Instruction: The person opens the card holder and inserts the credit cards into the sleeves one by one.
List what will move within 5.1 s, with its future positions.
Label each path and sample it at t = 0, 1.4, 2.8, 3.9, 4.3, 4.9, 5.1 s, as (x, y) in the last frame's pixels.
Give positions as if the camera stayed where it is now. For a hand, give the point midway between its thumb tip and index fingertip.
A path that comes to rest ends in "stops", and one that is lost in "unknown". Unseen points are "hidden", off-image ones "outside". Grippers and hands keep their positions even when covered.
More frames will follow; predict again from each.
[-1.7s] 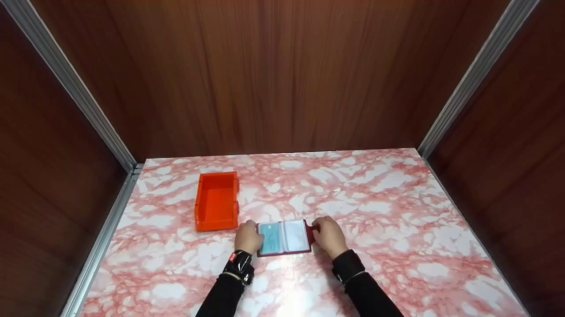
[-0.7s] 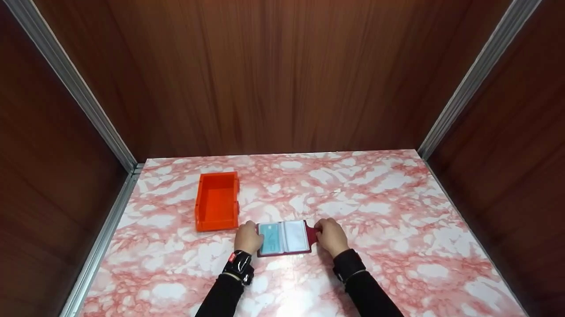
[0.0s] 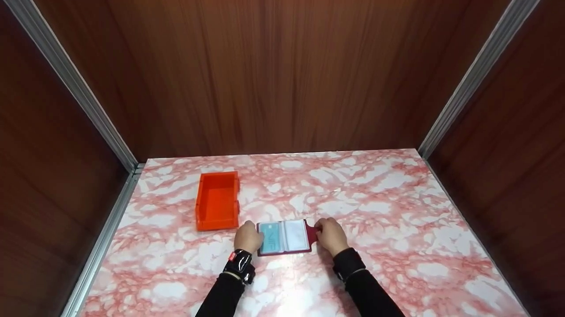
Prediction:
red card holder: (286, 238) (296, 235) stops
left hand: (262, 229) (287, 219) (299, 231) stops
right hand: (321, 228) (322, 227) (320, 225) (315, 228) (311, 228) stops

